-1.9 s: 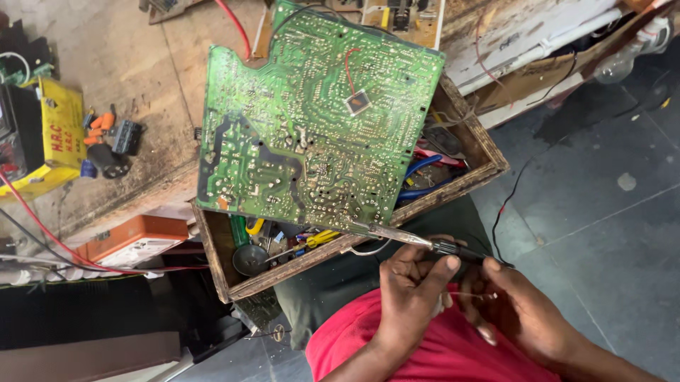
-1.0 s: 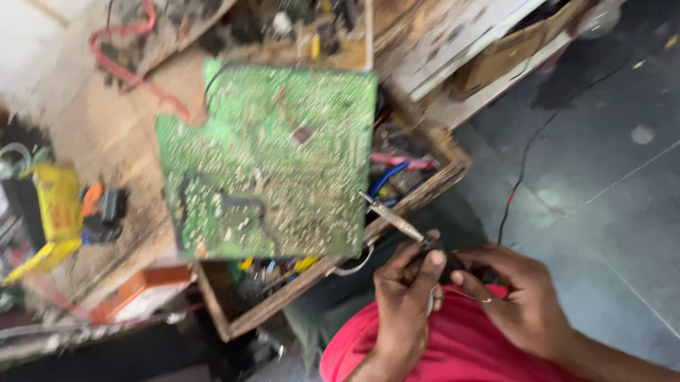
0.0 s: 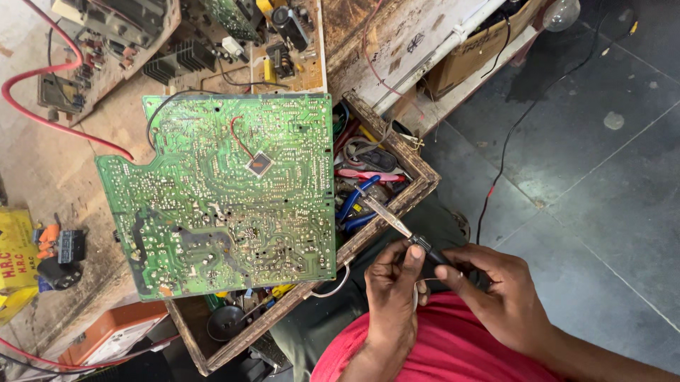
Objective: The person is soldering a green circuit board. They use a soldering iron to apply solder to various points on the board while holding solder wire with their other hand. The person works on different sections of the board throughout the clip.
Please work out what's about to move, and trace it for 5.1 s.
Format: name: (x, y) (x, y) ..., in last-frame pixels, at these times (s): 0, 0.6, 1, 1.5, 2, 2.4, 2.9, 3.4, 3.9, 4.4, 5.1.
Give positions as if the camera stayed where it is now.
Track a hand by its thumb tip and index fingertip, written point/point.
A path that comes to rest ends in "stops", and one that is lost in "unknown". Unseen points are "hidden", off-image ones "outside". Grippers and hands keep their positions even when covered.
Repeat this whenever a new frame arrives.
small tube of solder wire: (415, 296) (419, 300) (421, 298) (424, 289) (419, 286) (416, 288) (423, 294) (416, 296) (419, 297) (415, 303) (436, 321)
black two-pin power plug: hidden hidden hidden hidden outside outside outside (471, 259) (465, 265) (476, 260) (485, 258)
left hand: (416, 250)/(422, 248) (421, 252)/(424, 252) (425, 251)/(425, 251) (428, 245)/(431, 249) (423, 245)/(425, 244) (417, 245)/(405, 230) (423, 248)/(423, 244) (416, 246)/(424, 246) (424, 251)/(409, 242) (420, 257)/(401, 254) (444, 272)/(455, 266)
right hand: (443, 275)/(441, 260) (439, 270)/(438, 271) (438, 274)/(436, 263) (443, 267)/(445, 255) (457, 256)/(456, 238) outside (604, 21)/(612, 5) (458, 273)/(465, 264) (455, 277)/(463, 254) (463, 267)/(465, 275) (472, 268)/(464, 264)

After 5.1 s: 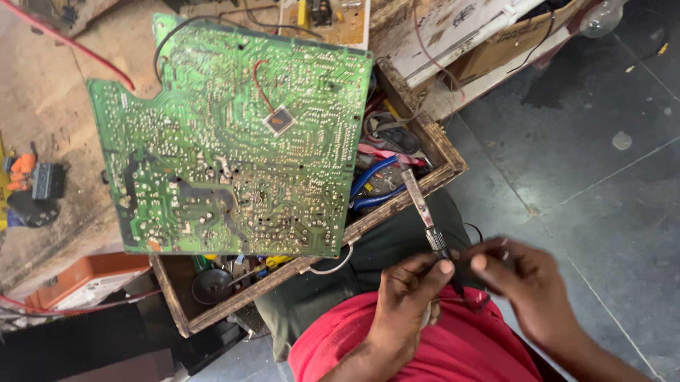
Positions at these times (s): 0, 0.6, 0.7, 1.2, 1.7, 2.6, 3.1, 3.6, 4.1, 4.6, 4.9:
soldering iron with black handle: (431, 230) (431, 231) (432, 230) (436, 226) (433, 225) (458, 206) (561, 165) (492, 191) (442, 189) stops
small tube of solder wire: (430, 313) (428, 314) hidden hidden hidden hidden hidden hidden (437, 278) (433, 274) (432, 276)
black two-pin power plug: (504, 258) (461, 232) (460, 232) (455, 231) (444, 232) (472, 214) (615, 189) (521, 229) outside outside outside
left hand: (447, 266)/(458, 261) (449, 270)/(444, 271) (452, 267)/(440, 268) (453, 266)/(448, 268) (461, 266)/(448, 264) (463, 259)/(455, 251) (525, 262)/(508, 223) (490, 241)/(477, 230) (460, 229)/(466, 228) (458, 223)/(463, 218) (456, 223)/(461, 223)
right hand: (475, 265)/(465, 260) (445, 245)/(445, 241) (441, 246)/(446, 239) (448, 238)/(452, 233) (444, 237)/(447, 228) (475, 221)/(465, 200) (569, 194)/(544, 152) (494, 218)/(482, 198) outside outside outside

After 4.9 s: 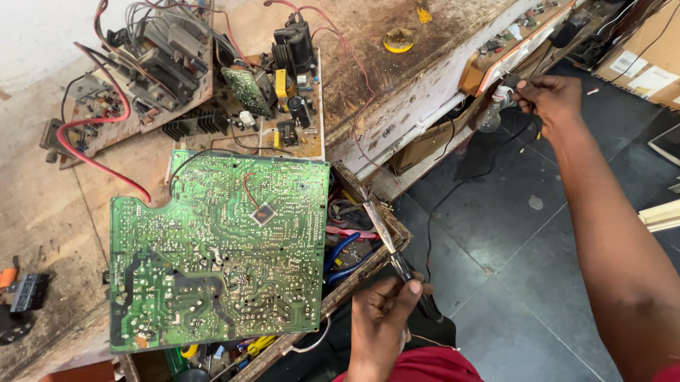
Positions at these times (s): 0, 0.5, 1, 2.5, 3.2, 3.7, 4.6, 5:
soldering iron with black handle: (395, 256) (394, 254) (394, 256) (405, 261) (408, 258) (421, 249) (381, 288) (378, 323)
small tube of solder wire: (405, 337) (406, 336) (404, 336) hidden hidden (368, 375) outside (213, 379)
black two-pin power plug: (511, 82) (508, 76) (544, 62) hidden hidden hidden hidden hidden
left hand: (415, 284)/(420, 283) (414, 283)/(421, 283) (413, 285)/(421, 284) (415, 308)/(407, 310) (412, 331)/(407, 323) (375, 333)/(374, 323) (340, 361)/(339, 358) (225, 341)/(232, 337)
right hand: (518, 80)/(517, 85) (511, 73)/(511, 79) (549, 56)/(545, 65) (451, 295)/(413, 282) (446, 285)/(422, 277) (460, 321)/(429, 285) (400, 328)/(384, 315) (401, 338)/(384, 339)

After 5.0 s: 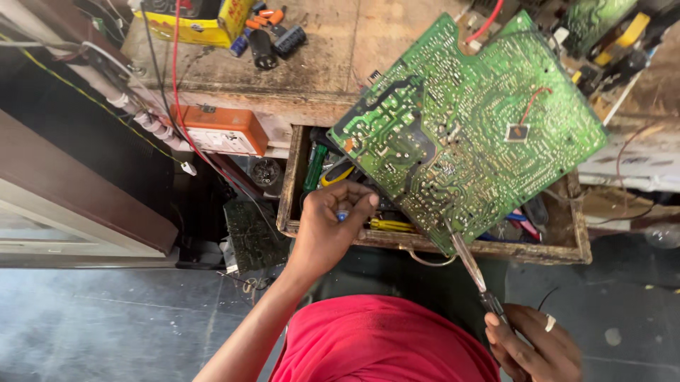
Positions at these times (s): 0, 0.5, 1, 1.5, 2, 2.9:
soldering iron with black handle: (484, 294) (483, 283) (489, 283) (494, 279) (503, 273) (492, 279)
right hand: (488, 321)/(490, 310) (496, 312)/(502, 294) (497, 309)/(502, 305) (505, 311)/(513, 290) (541, 299)/(526, 279) (527, 303)/(502, 290)

